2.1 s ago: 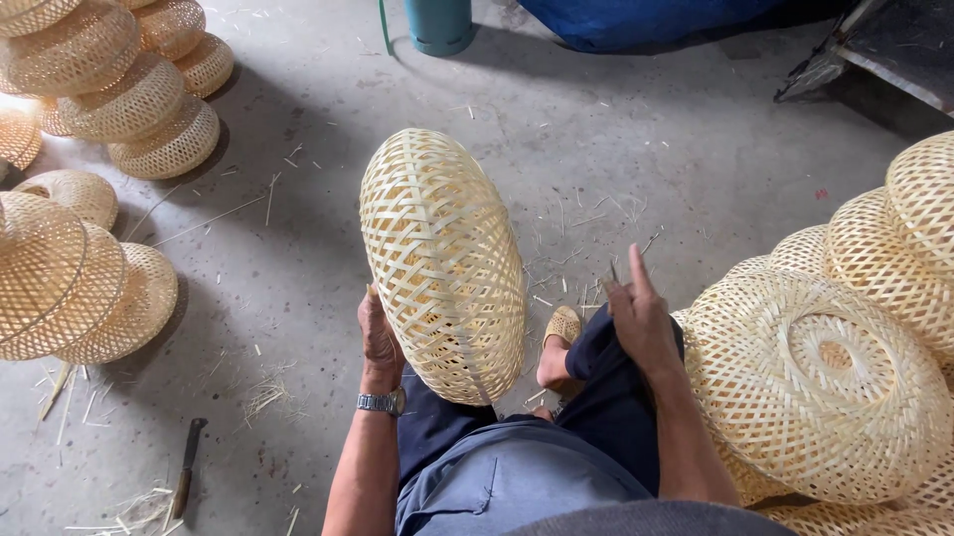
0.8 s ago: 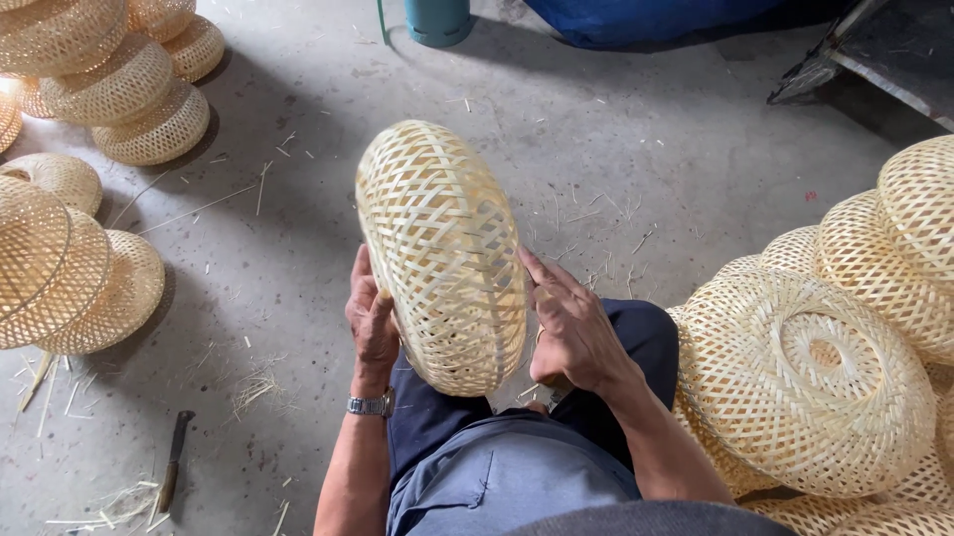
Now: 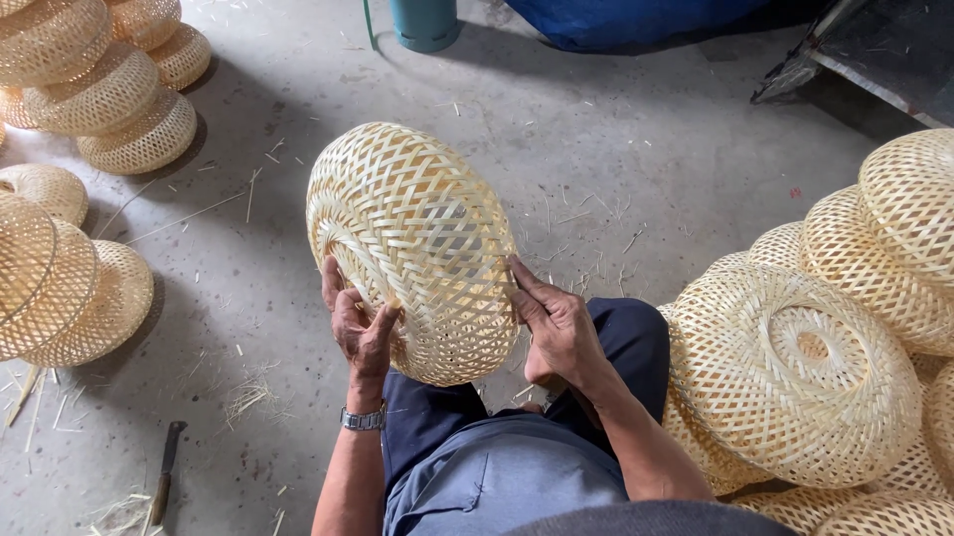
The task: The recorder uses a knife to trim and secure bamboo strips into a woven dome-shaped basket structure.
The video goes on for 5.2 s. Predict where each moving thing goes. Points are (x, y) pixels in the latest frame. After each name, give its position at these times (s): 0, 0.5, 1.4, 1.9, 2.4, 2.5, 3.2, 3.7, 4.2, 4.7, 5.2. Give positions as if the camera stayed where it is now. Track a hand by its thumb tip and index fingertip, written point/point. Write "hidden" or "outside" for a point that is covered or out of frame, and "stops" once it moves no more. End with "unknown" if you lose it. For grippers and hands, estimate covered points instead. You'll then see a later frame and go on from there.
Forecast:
woven bamboo dome basket: (413, 253) (402, 255) (383, 260) (389, 245) (386, 246) (383, 246) (387, 247) (376, 255) stops
long-handled pointed knife: (552, 342) (568, 355) (489, 338) (523, 346) (541, 356) (547, 357) (564, 324) (545, 319) (517, 322) (516, 329) (525, 312)
left hand: (396, 302)/(379, 288) (397, 318)/(367, 300) (308, 269)/(330, 248) (326, 276)/(344, 273) (352, 272)/(349, 274) (361, 273)/(350, 269) (371, 275)/(355, 272) (394, 280)/(359, 287) (425, 290)/(377, 303) (426, 297)/(373, 301) (431, 309)/(374, 309)
right hand: (511, 301)/(510, 263) (547, 280)/(540, 253) (436, 353)/(470, 284) (461, 304)/(483, 263) (516, 297)/(507, 287) (540, 291)/(528, 289) (491, 307)/(490, 254) (515, 292)/(514, 255) (465, 292)/(473, 260) (467, 300)/(475, 278) (484, 296)/(475, 278)

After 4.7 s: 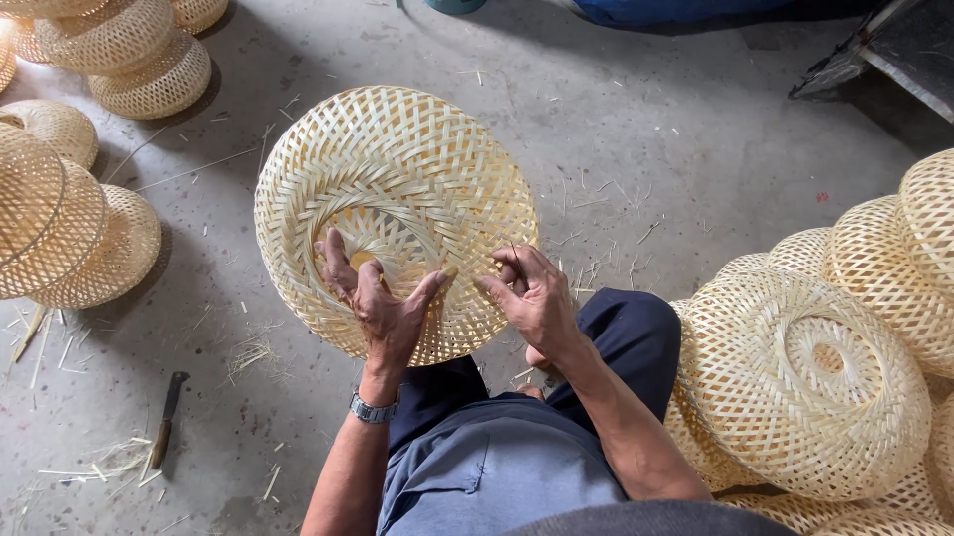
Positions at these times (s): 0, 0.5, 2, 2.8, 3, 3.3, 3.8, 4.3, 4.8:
woven bamboo dome basket: (396, 225) (399, 223) (440, 247) (437, 236) (439, 249) (440, 278) (443, 287) (443, 289) (445, 278)
long-handled pointed knife: (534, 316) (545, 299) (604, 269) (617, 268) (610, 274) (606, 283) (602, 289) (591, 292) (602, 291)
left hand: (443, 275)/(390, 274) (448, 287)/(390, 282) (453, 308)/(414, 257) (446, 305)/(405, 252) (442, 309)/(404, 257) (442, 322)/(411, 269) (445, 327)/(417, 277) (447, 329)/(419, 282) (444, 321)/(414, 272)
right hand: (485, 281)/(496, 260) (504, 279)/(497, 260) (546, 289)/(530, 269) (559, 284)/(543, 252) (554, 295)/(536, 264) (552, 299)/(535, 280) (552, 311)/(540, 292) (543, 312)/(538, 295) (538, 311)/(542, 283)

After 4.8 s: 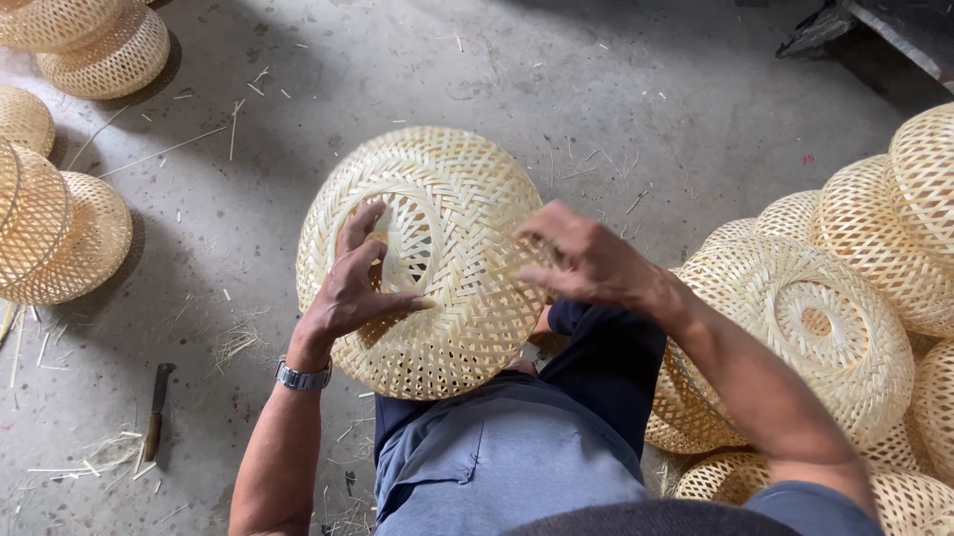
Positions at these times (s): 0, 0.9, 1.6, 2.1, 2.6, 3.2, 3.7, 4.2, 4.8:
woven bamboo dome basket: (422, 262) (414, 212) (403, 213) (400, 191) (409, 206) (413, 216) (410, 214) (424, 218) (410, 201)
long-handled pointed knife: (581, 268) (558, 312) (526, 322) (573, 298) (551, 317) (549, 323) (571, 332) (599, 309) (606, 266)
left hand: (423, 307)/(390, 257) (427, 246)/(388, 243) (433, 249)/(388, 248) (440, 276)/(388, 255) (451, 299)/(406, 264) (467, 267)/(398, 251) (454, 269)/(387, 246) (475, 290)/(406, 255) (483, 298)/(418, 260)
right hand: (517, 292)/(521, 262) (511, 280)/(529, 225) (486, 299)/(485, 269) (547, 259)/(573, 223) (521, 283)/(534, 235) (517, 292)/(534, 243) (581, 273)/(565, 253) (578, 261)/(573, 227) (508, 264)/(499, 199)

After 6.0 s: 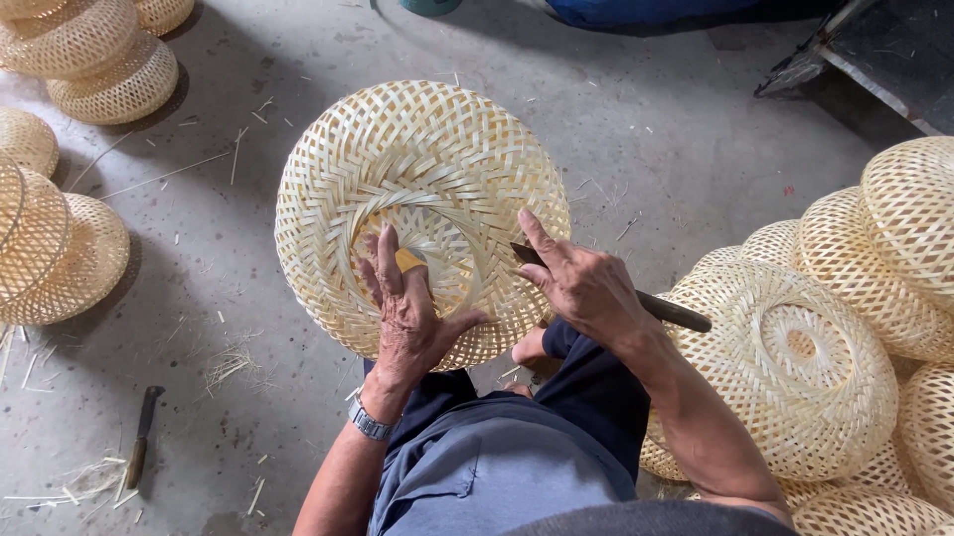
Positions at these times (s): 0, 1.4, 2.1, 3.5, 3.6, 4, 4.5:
woven bamboo dome basket: (422, 223) (438, 235) (436, 193) (461, 244) (458, 242) (434, 232) (435, 248)
long-handled pointed knife: (611, 287) (609, 338) (597, 338) (614, 288) (612, 291) (590, 311) (579, 333)
left hand: (489, 318)/(426, 277) (468, 307)/(415, 270) (425, 266)/(395, 244) (424, 288)/(411, 263) (431, 290)/(411, 263) (452, 311)/(400, 276) (452, 321)/(399, 285)
right hand: (523, 274)/(524, 210) (578, 260)/(567, 244) (579, 277)/(572, 246) (558, 262)/(544, 228) (560, 261)/(550, 226) (586, 245)/(559, 244) (560, 284)/(549, 262)

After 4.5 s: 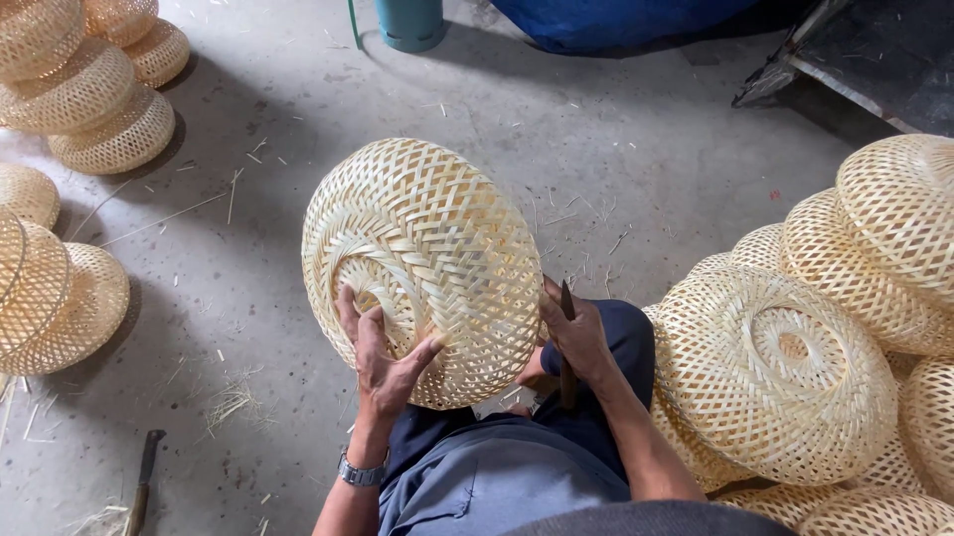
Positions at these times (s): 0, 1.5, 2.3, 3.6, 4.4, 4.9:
woven bamboo dome basket: (422, 272) (375, 240) (375, 253) (391, 274) (414, 288) (419, 279)
long-handled pointed knife: (568, 345) (590, 313) (594, 272) (562, 325) (542, 311) (568, 297)
left hand: (441, 342)/(389, 310) (452, 349)/(377, 325) (442, 367)/(382, 335) (420, 369)/(378, 341) (347, 321)/(363, 308) (381, 325)/(366, 309)
right hand: (545, 299)/(535, 278) (562, 229)/(548, 207) (560, 205)/(538, 180) (536, 263)/(513, 247) (480, 302)/(462, 245) (532, 269)/(528, 235)

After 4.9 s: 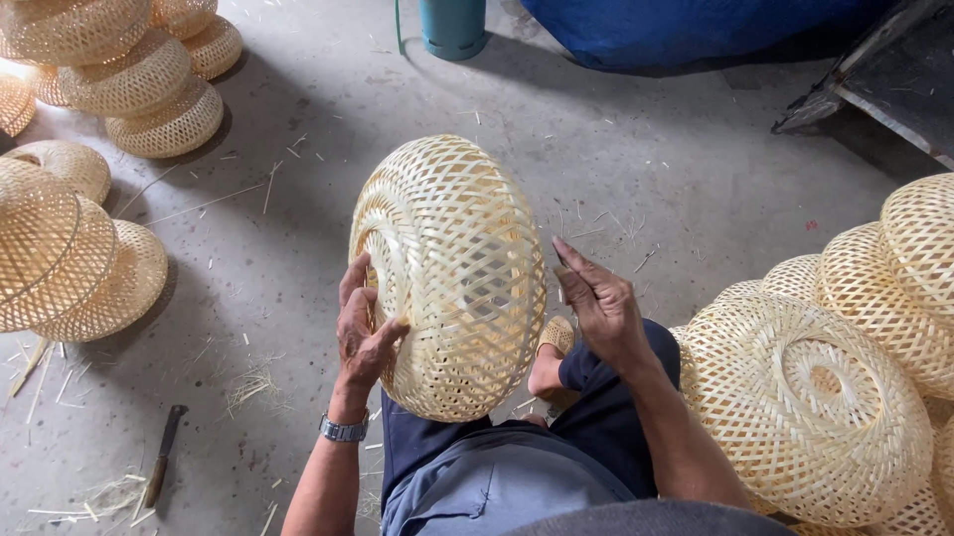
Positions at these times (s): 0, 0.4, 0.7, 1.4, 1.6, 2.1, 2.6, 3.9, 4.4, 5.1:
woven bamboo dome basket: (447, 277) (414, 280) (433, 303) (415, 276) (408, 267) (396, 264) (406, 274) (445, 277) (441, 277) (434, 254)
long-handled pointed knife: (596, 305) (625, 316) (627, 313) (634, 283) (620, 282) (615, 296) (590, 297) (629, 289) (597, 315) (575, 366)
left hand: (408, 319)/(392, 303) (427, 304)/(382, 294) (416, 290)/(393, 297) (448, 294)/(400, 268) (459, 307)/(408, 282) (463, 310)/(408, 289) (468, 319)/(417, 298) (476, 334)/(437, 308) (458, 340)/(426, 312) (464, 314)/(411, 302)
right hand: (562, 275)/(559, 241) (542, 290)/(543, 228) (542, 289)/(543, 226) (533, 264)/(537, 201) (526, 257)/(528, 195) (521, 267)/(509, 232) (517, 269)/(497, 245) (532, 268)/(521, 236) (565, 252)/(564, 281) (545, 335)/(555, 297)

